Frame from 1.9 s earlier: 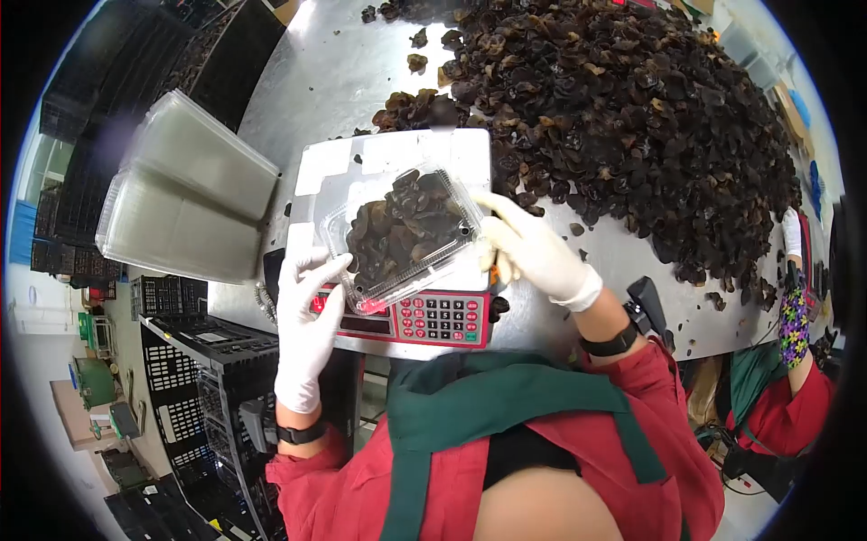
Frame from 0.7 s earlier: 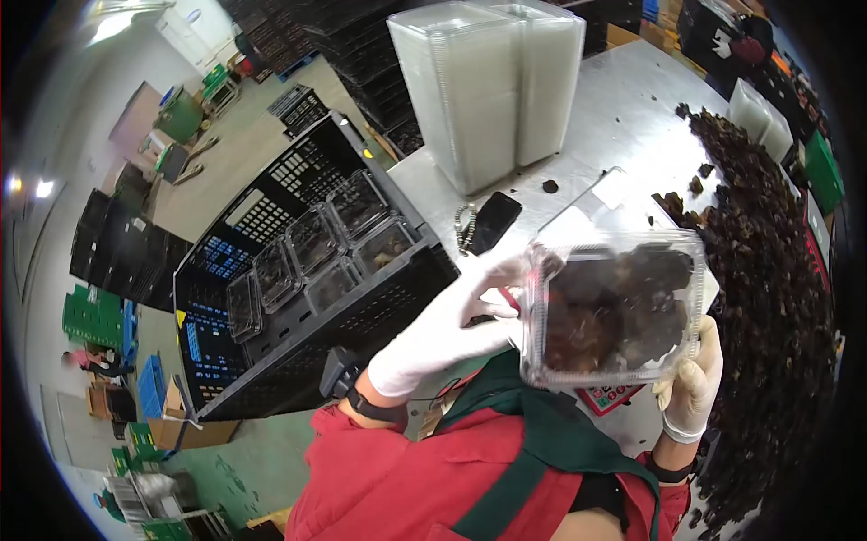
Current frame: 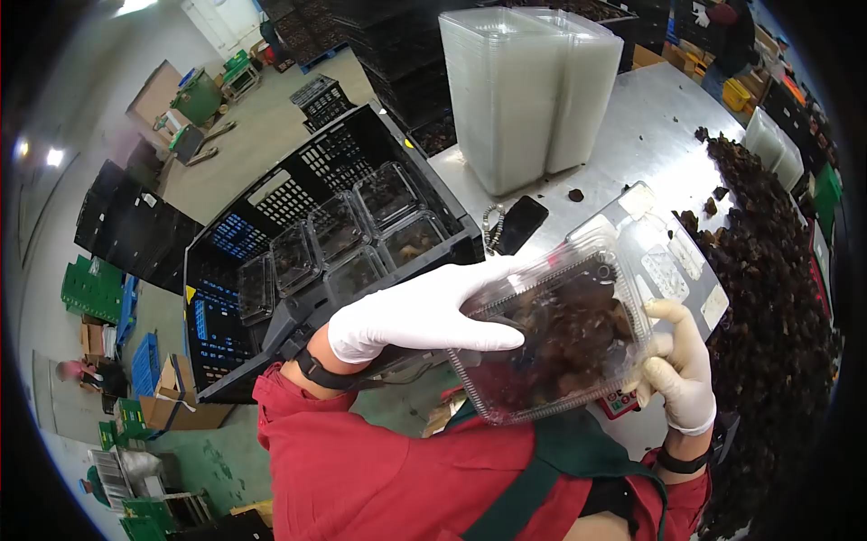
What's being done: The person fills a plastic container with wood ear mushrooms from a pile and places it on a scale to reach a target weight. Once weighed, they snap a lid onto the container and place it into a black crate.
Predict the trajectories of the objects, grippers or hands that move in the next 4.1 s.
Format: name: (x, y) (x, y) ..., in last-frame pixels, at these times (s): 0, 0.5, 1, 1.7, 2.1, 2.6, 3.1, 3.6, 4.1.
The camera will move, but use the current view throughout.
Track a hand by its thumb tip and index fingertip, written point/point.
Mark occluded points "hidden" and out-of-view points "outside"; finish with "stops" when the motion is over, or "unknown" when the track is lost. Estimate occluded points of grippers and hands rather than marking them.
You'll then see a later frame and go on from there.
clear plastic container filled with mushrooms: (553, 333) (466, 298) (294, 304) hidden hidden hidden hidden hidden hidden
empty clear plastic clamshell container: (531, 26) (531, 26) (531, 26) (557, 25) (568, 9) (698, 284) (703, 295) (696, 291) (691, 286)
left hand: (518, 348)/(536, 268) (442, 291)/(445, 216) (260, 309)/(272, 330) (556, 38)/(546, 33) outside (675, 294)/(680, 286) (677, 307)/(686, 295) (667, 307)/(678, 298) (657, 301)/(671, 293)
right hand: (647, 363)/(649, 305) (629, 332)/(655, 262) (710, 345)/(712, 320) (717, 439)/(721, 424) (715, 448)/(719, 430) (720, 433)/(737, 421) (729, 372)/(733, 371) (758, 372)/(759, 370) (739, 342)/(738, 337)

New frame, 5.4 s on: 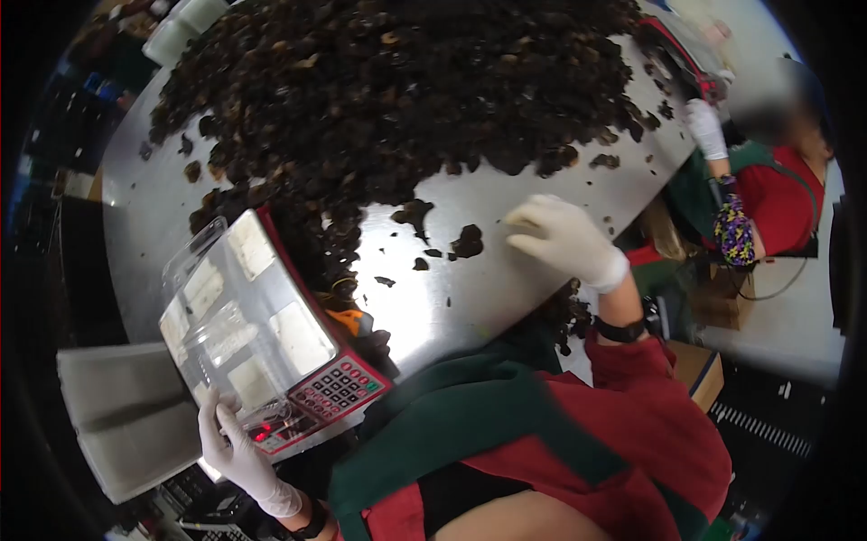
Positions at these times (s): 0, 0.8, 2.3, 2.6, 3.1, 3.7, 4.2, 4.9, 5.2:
empty clear plastic clamshell container: (228, 331) (227, 332) (228, 330) (223, 334) (233, 334) (238, 325) (244, 324) stops
left hand: (219, 407)/(213, 388) (224, 417)/(216, 400) (239, 407)/(230, 392) (245, 418)/(234, 401) (311, 387)/(311, 365) (323, 375)/(329, 353) (331, 371)/(337, 348) (432, 302)/(447, 281) (483, 285)/(489, 260)
right hand: (518, 239)/(513, 222) (359, 182)/(349, 168) (362, 203)/(342, 190) (417, 199)/(382, 171) (478, 202)/(470, 148) (525, 224)/(523, 190) (521, 223)/(508, 204) (578, 215)/(558, 206) (621, 265)/(615, 271)

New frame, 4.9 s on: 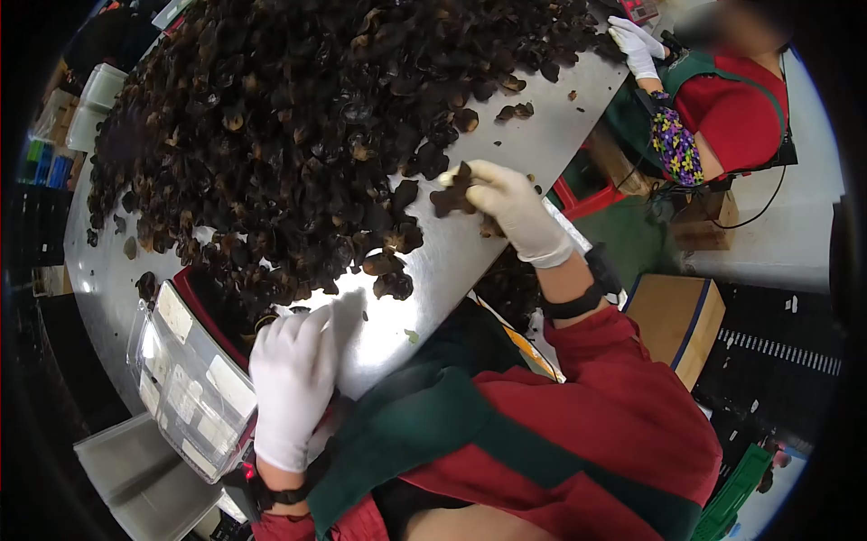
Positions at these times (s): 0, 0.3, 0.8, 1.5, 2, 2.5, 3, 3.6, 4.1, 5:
round dark wood ear mushroom: (393, 284) (398, 284) (371, 285) (373, 318) (369, 318) (353, 318) (375, 321) (404, 324) hidden hidden
oval brown wood ear mushroom: hidden (371, 280) (371, 280) (371, 280) (371, 280) (371, 280) (371, 280) (371, 280) (376, 280) (375, 298)
small dark wood ear mushroom: hidden hidden hidden hidden (430, 213) (448, 229) hidden hidden hidden hidden
smooth dark wood ear mushroom: hidden hidden hidden hidden (375, 242) (375, 242) (375, 242) (375, 242) (375, 242) (452, 216)
left hand: (319, 335)/(325, 312) (387, 295)/(384, 268) (371, 299)/(369, 290) (370, 325)/(364, 312) (357, 323)/(360, 310) (347, 321)/(345, 314) (365, 321)/(360, 319) (385, 325)/(385, 322) (383, 318)/(383, 283) (369, 306)/(369, 288)
right hand: (471, 193)/(446, 188) (553, 230)/(549, 237) (491, 232)/(484, 208) (391, 247)/(368, 214) (431, 187)/(408, 180) (435, 213)/(415, 192) (407, 340)/(379, 296) (401, 346)/(390, 313) (459, 260)/(442, 248) (439, 235)/(430, 221)

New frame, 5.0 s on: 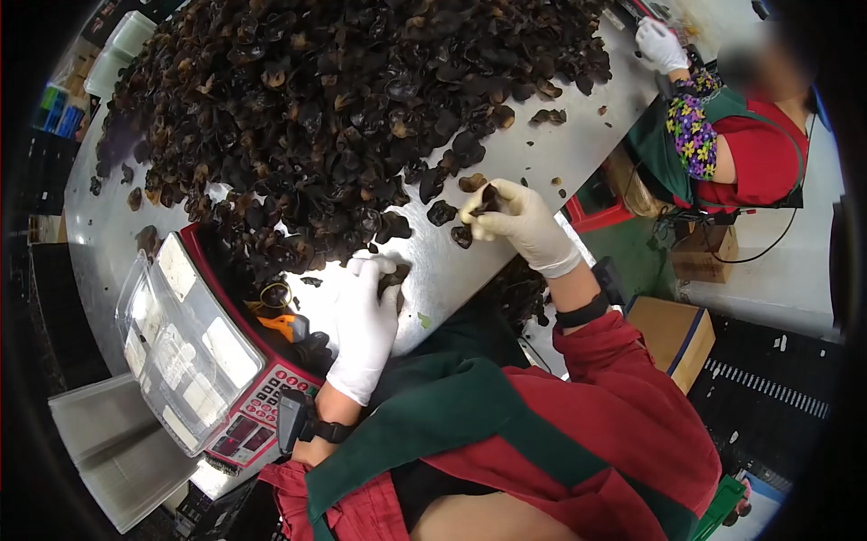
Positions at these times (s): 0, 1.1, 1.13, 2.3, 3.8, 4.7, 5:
left hand: (388, 284)/(392, 265) (436, 316)/(442, 298) (433, 316)/(439, 298) (268, 374)/(267, 351) (339, 267)/(336, 247) (377, 304)/(374, 286) (386, 308)/(380, 292)
right hand: (474, 218)/(465, 204) (456, 234)/(446, 208) (446, 234)/(437, 212) (363, 230)/(345, 175) (347, 179)/(343, 163) (318, 226)/(320, 213) (284, 237)/(275, 239)

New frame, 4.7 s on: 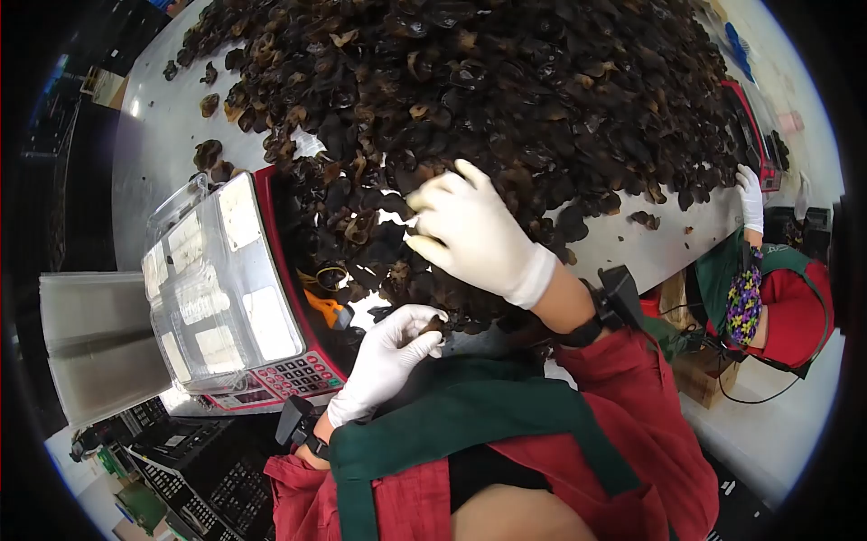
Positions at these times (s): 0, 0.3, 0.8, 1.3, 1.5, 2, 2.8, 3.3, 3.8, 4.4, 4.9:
brown wood ear mushroom: hidden hidden hidden hidden hidden hidden hidden hidden (555, 195) (582, 268) hidden
left hand: (438, 337)/(441, 318) (443, 342)/(441, 323) (432, 319)/(427, 296) (337, 263)/(335, 246) (324, 245)/(326, 246) (369, 211)/(364, 204) (475, 198)/(489, 188) (452, 246)/(450, 241) (441, 272)/(445, 260) (515, 318)/(517, 298) (449, 211)/(450, 194)
right hand: (416, 243)/(421, 230) (367, 227)/(355, 224) (454, 267)/(446, 239) (502, 283)/(488, 272) (501, 299)/(487, 292) (472, 325)/(450, 302) (599, 359)/(590, 354) (551, 226)/(549, 211) (569, 192)/(556, 189) (588, 260)/(585, 263) (619, 324)/(620, 306)

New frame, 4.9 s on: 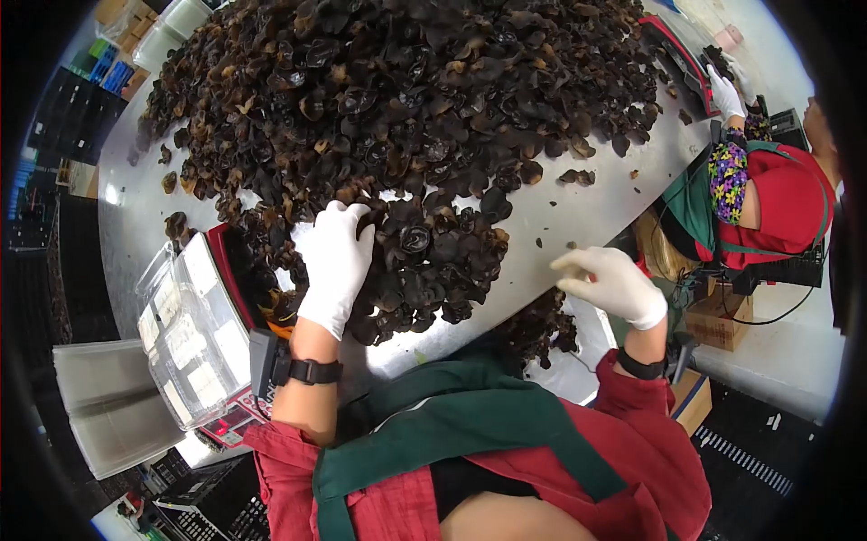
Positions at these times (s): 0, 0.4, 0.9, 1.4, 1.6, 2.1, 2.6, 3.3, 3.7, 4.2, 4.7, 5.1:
left hand: (364, 224)/(361, 209) (342, 241)/(352, 257) (374, 259)/(371, 244) (401, 284)/(405, 263) (397, 283)/(397, 247) (385, 275)/(381, 248) (375, 207)/(386, 175) (371, 235)/(375, 226) (366, 241)/(368, 243) (375, 254)/(365, 259) (395, 257)/(388, 249) (380, 265)/(376, 261)
right hand: (564, 286)/(562, 269) (427, 267)/(409, 225) (417, 247)/(406, 244) (555, 297)/(550, 292) (496, 209)/(490, 186) (404, 180)/(413, 164) (492, 196)/(491, 185) (527, 249)/(521, 240) (406, 183)/(400, 173) (429, 170)/(423, 170) (406, 218)/(408, 221) (407, 160)/(413, 153)

